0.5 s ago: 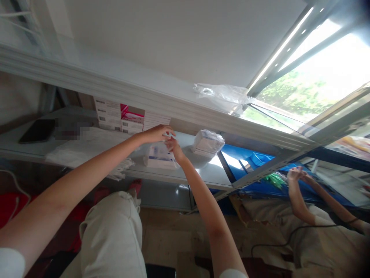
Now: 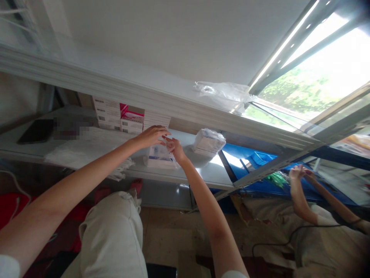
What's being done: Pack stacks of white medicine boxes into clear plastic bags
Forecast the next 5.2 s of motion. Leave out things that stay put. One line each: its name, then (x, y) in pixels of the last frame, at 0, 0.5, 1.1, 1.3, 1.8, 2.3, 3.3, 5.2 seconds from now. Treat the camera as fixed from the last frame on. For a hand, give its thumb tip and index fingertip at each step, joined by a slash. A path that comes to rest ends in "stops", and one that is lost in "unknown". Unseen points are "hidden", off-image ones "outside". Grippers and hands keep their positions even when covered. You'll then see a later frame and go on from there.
left hand: (166, 141)/(169, 139) (169, 136)/(168, 137) (170, 147)/(171, 148) (169, 143)/(170, 144) (167, 143)/(169, 145) (160, 145)/(162, 148) (155, 150)/(156, 147) unknown

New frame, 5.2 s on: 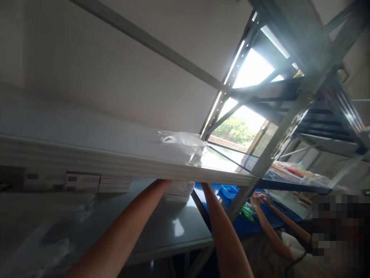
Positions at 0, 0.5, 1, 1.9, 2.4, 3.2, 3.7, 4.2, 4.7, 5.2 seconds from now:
clear plastic bag: hidden hidden hidden hidden outside outside (47, 237) (109, 229) (118, 249) (118, 229)

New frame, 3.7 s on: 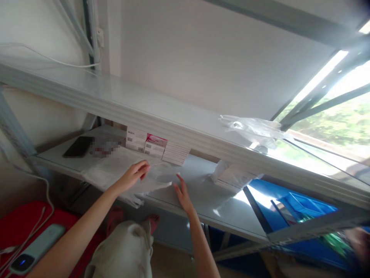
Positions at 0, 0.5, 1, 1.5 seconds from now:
clear plastic bag: (149, 178) (184, 188) (188, 204) (187, 190)
left hand: (150, 168)/(146, 174) (172, 181)/(168, 182) (178, 220)/(186, 212) (167, 181)/(178, 176)
right hand: (174, 185)/(177, 176) (204, 183)/(199, 178) (200, 187)/(202, 189) (207, 189)/(208, 192)

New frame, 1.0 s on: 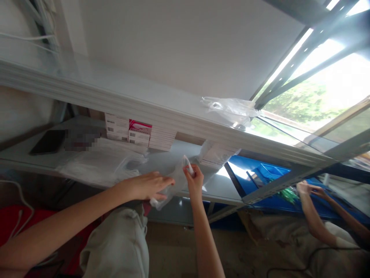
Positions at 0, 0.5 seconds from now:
clear plastic bag: (172, 182) (171, 170)
left hand: (164, 197)/(172, 190) (152, 165)/(163, 160)

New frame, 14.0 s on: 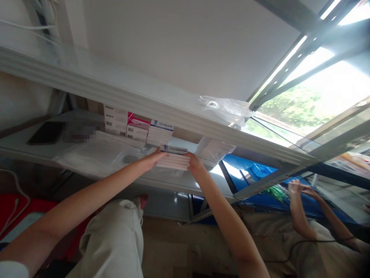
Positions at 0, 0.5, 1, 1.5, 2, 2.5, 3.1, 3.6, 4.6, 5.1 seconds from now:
clear plastic bag: (172, 170) (172, 170) (172, 170) (170, 166) (170, 164) (169, 162) (170, 160) (172, 159) (172, 150) (172, 152)
left hand: (168, 155)/(169, 149) (168, 154)/(167, 152) (163, 159)/(164, 147) (152, 165)/(154, 166) (153, 157)/(152, 158) (158, 149)/(161, 153) (159, 144)/(161, 144) (145, 151)/(150, 155) (163, 130)/(162, 133) (180, 140)/(182, 141)

